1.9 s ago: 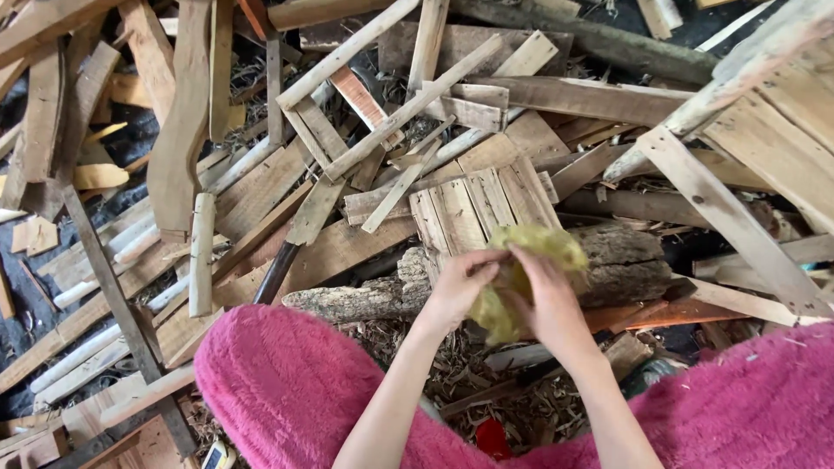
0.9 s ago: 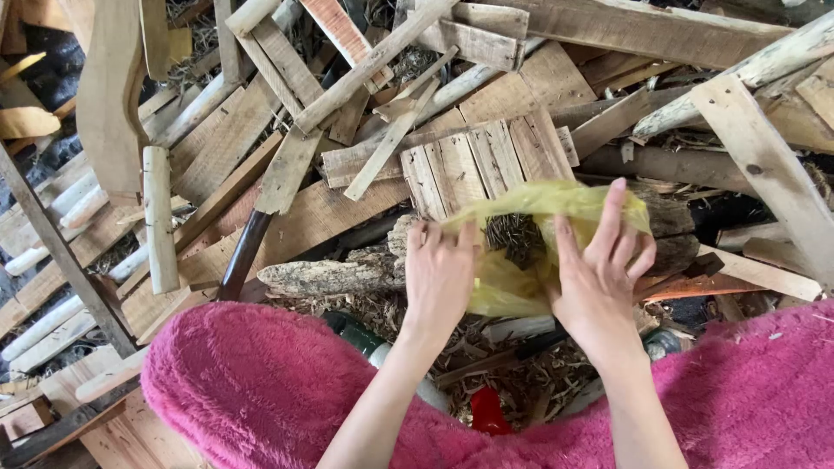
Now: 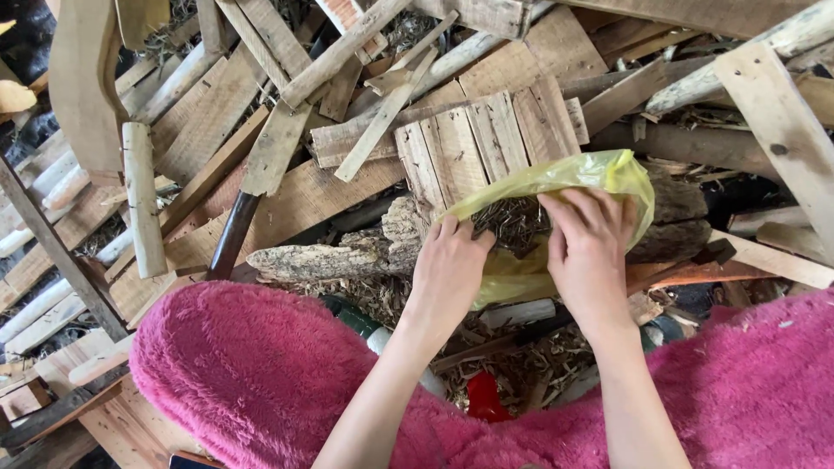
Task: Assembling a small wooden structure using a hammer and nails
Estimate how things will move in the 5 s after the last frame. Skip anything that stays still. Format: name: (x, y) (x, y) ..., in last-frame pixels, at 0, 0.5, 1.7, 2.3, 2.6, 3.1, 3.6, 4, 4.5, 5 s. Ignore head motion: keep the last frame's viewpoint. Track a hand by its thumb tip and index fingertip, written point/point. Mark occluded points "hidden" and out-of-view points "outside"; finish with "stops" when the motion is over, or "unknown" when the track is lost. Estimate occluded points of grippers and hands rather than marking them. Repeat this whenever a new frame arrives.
left hand: (470, 245)/(489, 242) (463, 263)/(470, 261) (461, 263)/(473, 226) (455, 262)/(465, 227) (452, 250)/(467, 217) (474, 218)/(489, 213) (443, 241)/(459, 224) (475, 237)/(499, 225) (472, 246)/(478, 216) (465, 225)/(481, 172)
right hand: (555, 225)/(536, 196) (549, 244)/(528, 237) (527, 238)/(501, 218) (538, 229)/(512, 209) (547, 241)/(512, 233) (547, 251)/(524, 255) (549, 237)/(528, 237) (532, 244)/(537, 218) (566, 260)/(560, 226) (541, 230)/(528, 199)

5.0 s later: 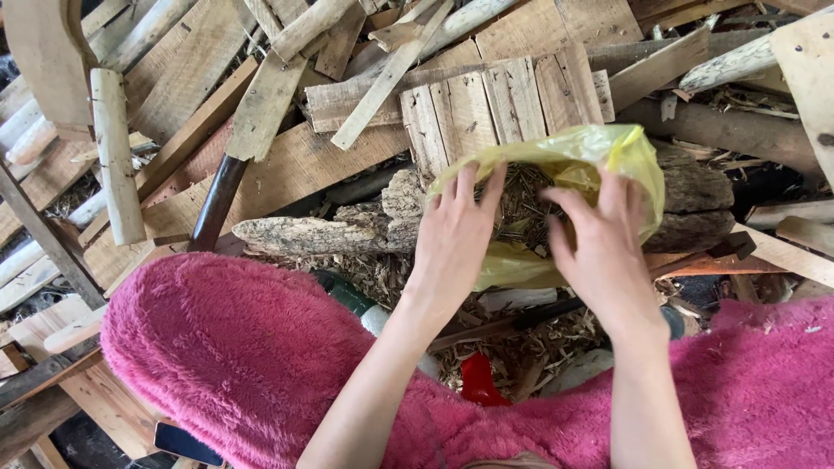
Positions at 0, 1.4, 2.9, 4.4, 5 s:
yellow plastic bag of nails: (541, 202) (525, 202) (530, 216) (534, 223) (469, 260)
left hand: (471, 214)/(493, 156) (468, 231)/(505, 204) (486, 242)/(482, 227) (487, 221)/(478, 159) (416, 246)/(424, 243)
right hand: (555, 223)/(543, 188) (539, 217)/(525, 207) (522, 219)/(523, 218) (575, 210)/(571, 202) (677, 214)/(660, 218)

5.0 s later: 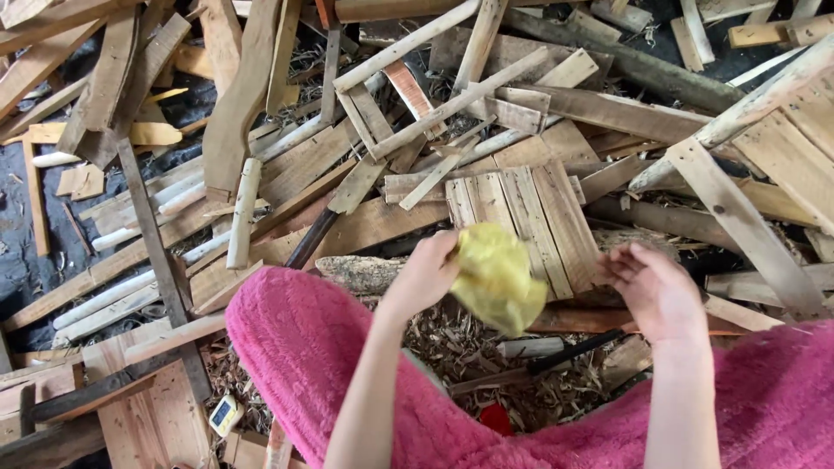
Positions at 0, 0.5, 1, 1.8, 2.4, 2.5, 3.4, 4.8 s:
yellow plastic bag of nails: (495, 278) (461, 353) (485, 352) stops
small slatted wooden panel: (524, 224) (524, 224) (524, 224) (521, 224) (519, 221) (519, 220) (510, 226) (505, 224)
small metal nail: hidden hidden (518, 312) hidden hidden hidden hidden (556, 255)
left hand: (458, 262)/(464, 261) (473, 351)/(471, 269) (525, 302)/(531, 296) (489, 273)/(483, 280) (488, 263)/(487, 266) (485, 261)/(483, 266) (476, 263)/(472, 267) (557, 258)/(550, 254)
right hand: (638, 249)/(627, 250) (610, 276)/(602, 267) (531, 309)/(522, 308) (587, 267)/(589, 271) (588, 264)/(592, 268) (594, 258)/(596, 260) (559, 269)/(577, 262) (564, 262)/(582, 259)

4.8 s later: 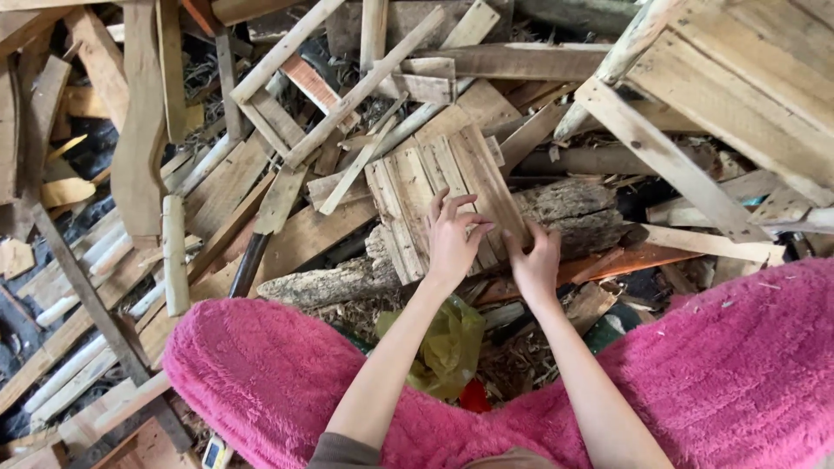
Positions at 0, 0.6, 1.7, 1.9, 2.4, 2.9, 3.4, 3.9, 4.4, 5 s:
claw hammer with black grip: (573, 279) (578, 279) (593, 311) (603, 319) (478, 333) (478, 337) (473, 342) (473, 341) (470, 342) (482, 354)
small metal nail: (493, 225) (500, 220) (508, 224) (509, 223) (509, 225) (511, 224) (509, 227) (511, 221) stops
left hand: (495, 228)/(487, 226) (506, 220)/(497, 217) (511, 223)/(505, 222) stops
right hand: (504, 231)/(523, 222) (598, 245)/(601, 246) (628, 250)/(631, 251) (626, 255)/(626, 258) (523, 284)/(534, 236) (521, 275)/(523, 232) (517, 276)/(520, 232) (518, 276)/(522, 232) (512, 274)/(514, 238) (522, 271)/(533, 226)

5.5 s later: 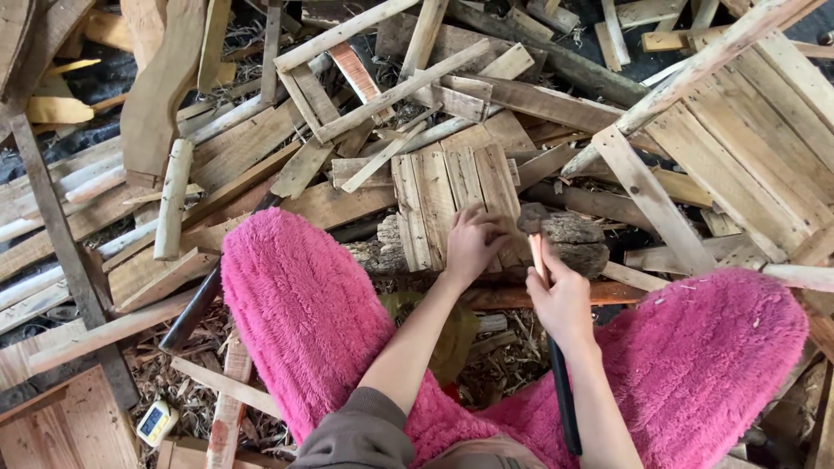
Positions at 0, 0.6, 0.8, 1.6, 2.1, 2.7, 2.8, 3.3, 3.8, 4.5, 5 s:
left hand: (512, 241)/(504, 236) (510, 241)/(503, 237) (509, 240)/(503, 237) (508, 246)/(503, 220) (514, 262)/(500, 205) (520, 259)/(504, 204) (520, 260)/(504, 205) (520, 261)/(505, 207) (507, 264)/(504, 212) (515, 265)/(507, 208) (516, 269)/(508, 212)
right hand: (535, 276)/(543, 243) (522, 275)/(526, 245) (525, 273)/(525, 252) (529, 270)/(538, 239) (531, 274)/(539, 249) (527, 258)/(531, 233) (527, 260)/(531, 230) (532, 260)/(536, 234) (537, 267)/(539, 236) (535, 262)/(540, 234) (530, 263)/(527, 258)

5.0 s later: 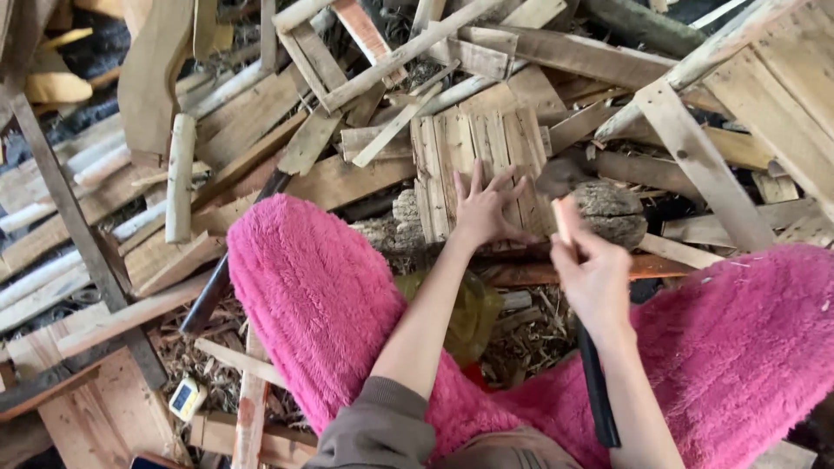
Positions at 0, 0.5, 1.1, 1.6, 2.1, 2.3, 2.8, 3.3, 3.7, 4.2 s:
claw hammer with black grip: (580, 289) (578, 299) (581, 276) (586, 285) (580, 278) (572, 291) (569, 304) (568, 297) (562, 299) (583, 290)
left hand: (535, 245)/(526, 182) (534, 243)/(527, 182) (533, 245)/(526, 179) (533, 241)/(525, 174) (535, 243)/(528, 176) (533, 241)/(527, 176) (528, 243)/(522, 178) (525, 238)/(523, 180) (528, 236)/(521, 178) (428, 165)/(421, 156)
right hand: (552, 243)/(548, 238) (553, 251)/(554, 221) (554, 226)/(555, 211) (550, 232)/(549, 223) (551, 227)/(556, 200) (545, 236)/(554, 211) (535, 250)/(537, 229) (549, 245)/(556, 225) (539, 252)/(545, 232) (589, 246)/(608, 223)

